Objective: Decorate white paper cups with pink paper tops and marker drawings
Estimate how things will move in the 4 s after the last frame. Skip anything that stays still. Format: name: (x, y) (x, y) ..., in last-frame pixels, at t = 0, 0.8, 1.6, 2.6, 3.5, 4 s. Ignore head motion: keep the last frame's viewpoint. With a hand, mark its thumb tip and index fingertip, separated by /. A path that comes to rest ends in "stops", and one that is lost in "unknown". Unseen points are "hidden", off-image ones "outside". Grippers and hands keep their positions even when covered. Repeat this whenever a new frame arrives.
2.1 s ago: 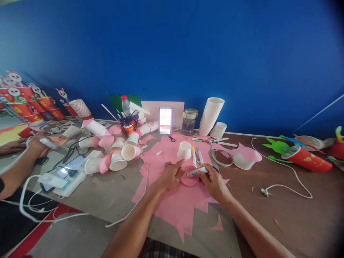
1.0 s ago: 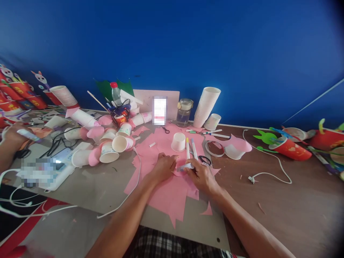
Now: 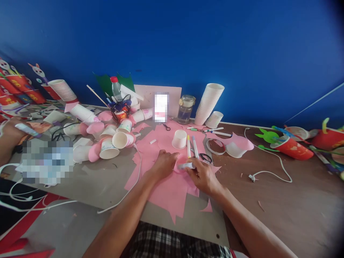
white and blue glue stick: (186, 166) (189, 161) (191, 158) (190, 163) (190, 161) (192, 158)
round pink paper cutout: hidden (181, 165) (183, 159) (183, 162) (184, 161) (184, 157)
right hand: (188, 167)/(186, 165) (192, 161)/(190, 159) (194, 156)/(194, 157) (191, 164)/(189, 161) (192, 160)/(190, 159) (195, 155)/(195, 157)

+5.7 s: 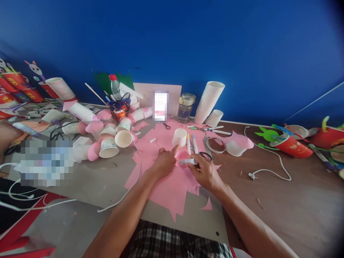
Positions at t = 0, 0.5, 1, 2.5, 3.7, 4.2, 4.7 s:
right hand: (190, 163)/(189, 160) (193, 161)/(192, 160) (189, 163)/(188, 161) (197, 154)/(195, 156) (192, 159)/(191, 157) (191, 161)/(190, 160) (187, 163)/(187, 162)

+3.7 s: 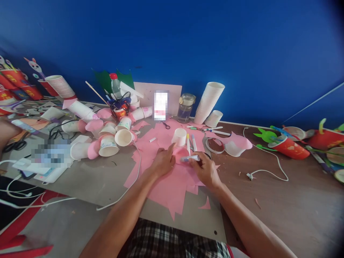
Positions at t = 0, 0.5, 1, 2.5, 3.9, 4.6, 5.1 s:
white and blue glue stick: (190, 158) (193, 160) (188, 162) (193, 160) (198, 153) (195, 152) (195, 153)
round pink paper cutout: (182, 156) (182, 156) (182, 155) (182, 156) (182, 157) (188, 153) (183, 152)
left hand: (172, 156)/(177, 144) (172, 157)/(177, 145) (172, 158)/(177, 145) (172, 158)/(176, 145) (171, 158)/(177, 145) (180, 155)/(179, 143) (175, 155)/(175, 139)
right hand: (191, 158)/(191, 157) (190, 160)/(190, 159) (187, 162)/(186, 161) (191, 160)/(192, 160) (203, 150)/(202, 152) (198, 149)/(198, 153) (197, 151)/(197, 153)

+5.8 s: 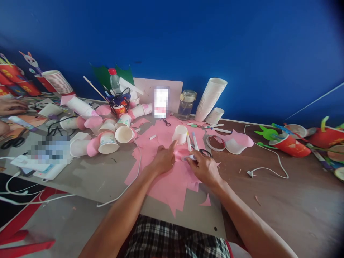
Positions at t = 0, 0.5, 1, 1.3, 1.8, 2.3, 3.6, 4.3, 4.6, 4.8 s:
white and blue glue stick: (191, 158) (186, 159) (200, 145) (203, 145) (208, 141) (211, 139) (208, 141) stops
round pink paper cutout: (182, 153) (182, 153) (180, 150) (176, 144) (174, 140) (172, 140) (183, 151) (199, 150) (197, 145) (191, 137)
left hand: (171, 156)/(176, 142) (171, 157)/(176, 142) (171, 151)/(174, 137) (169, 147)/(170, 135) (169, 144)/(167, 135) (169, 143)/(167, 135) (180, 151)/(174, 137) (175, 148)/(174, 138) (172, 144)/(169, 134) (172, 144)/(168, 134)
right hand: (189, 157)/(189, 157) (186, 158)/(186, 159) (207, 147)/(207, 148) (204, 150)/(202, 144) (207, 146)/(210, 143) (211, 143)/(212, 141) unknown

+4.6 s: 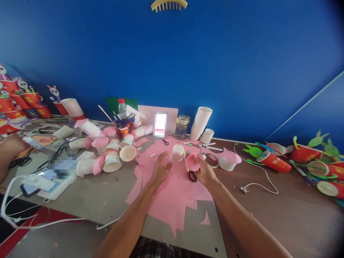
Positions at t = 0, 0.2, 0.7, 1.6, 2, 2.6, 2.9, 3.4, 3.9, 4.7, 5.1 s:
round pink paper cutout: (193, 162) (188, 156) (187, 162) (174, 166) (174, 165) (178, 167) (176, 167) (174, 167) (165, 160) (168, 154) (171, 152)
white paper cup: (177, 153) (177, 153) (169, 162) (175, 173) (174, 172) (179, 174) (178, 173) (175, 173) (172, 163) (174, 161) (176, 160)
left hand: (171, 162)/(168, 153) (171, 162)/(167, 152) (173, 167)/(169, 156) (175, 175)/(180, 168) (175, 175)/(178, 170) (180, 179)/(177, 168) (179, 178)/(178, 169) (179, 177)/(180, 169) (171, 161)/(176, 161) (168, 158)/(180, 163) (165, 155)/(170, 161)
right hand: (193, 154)/(187, 156) (188, 149)/(186, 150) (191, 150)/(183, 155) (168, 172)/(170, 160) (171, 169)/(169, 161) (187, 158)/(181, 152) (180, 160)/(175, 155) (175, 167)/(170, 159) (186, 160)/(182, 154) (181, 161)/(175, 164) (186, 159)/(178, 165)

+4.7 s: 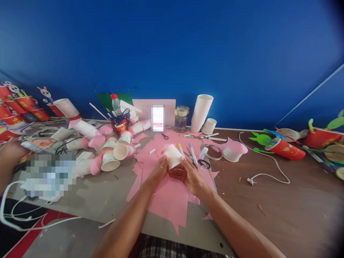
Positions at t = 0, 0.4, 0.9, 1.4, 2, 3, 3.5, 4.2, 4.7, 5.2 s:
round pink paper cutout: (167, 149) (170, 147) (167, 151) (165, 152) (167, 152) (166, 152) (167, 153) (164, 155) stops
white paper cup: (174, 156) (176, 155) (174, 158) (172, 159) (173, 160) (173, 161) (173, 162) (171, 164) stops
left hand: (166, 154)/(181, 157) (163, 150)/(170, 156) (166, 152)/(163, 144) (168, 154)/(168, 147) (166, 153)/(169, 148) (159, 152)/(168, 147) (162, 152)/(169, 148) (163, 151)/(163, 144) (155, 147)/(166, 148) (162, 150)/(167, 150)
right hand: (180, 156)/(174, 159) (186, 154)/(177, 160) (183, 156)/(173, 165) (182, 157)/(172, 167) (176, 163)/(176, 167) (175, 164)/(176, 163) (175, 166)/(175, 163) (172, 171)/(174, 161) (176, 164)/(173, 166) (174, 165)/(173, 169)

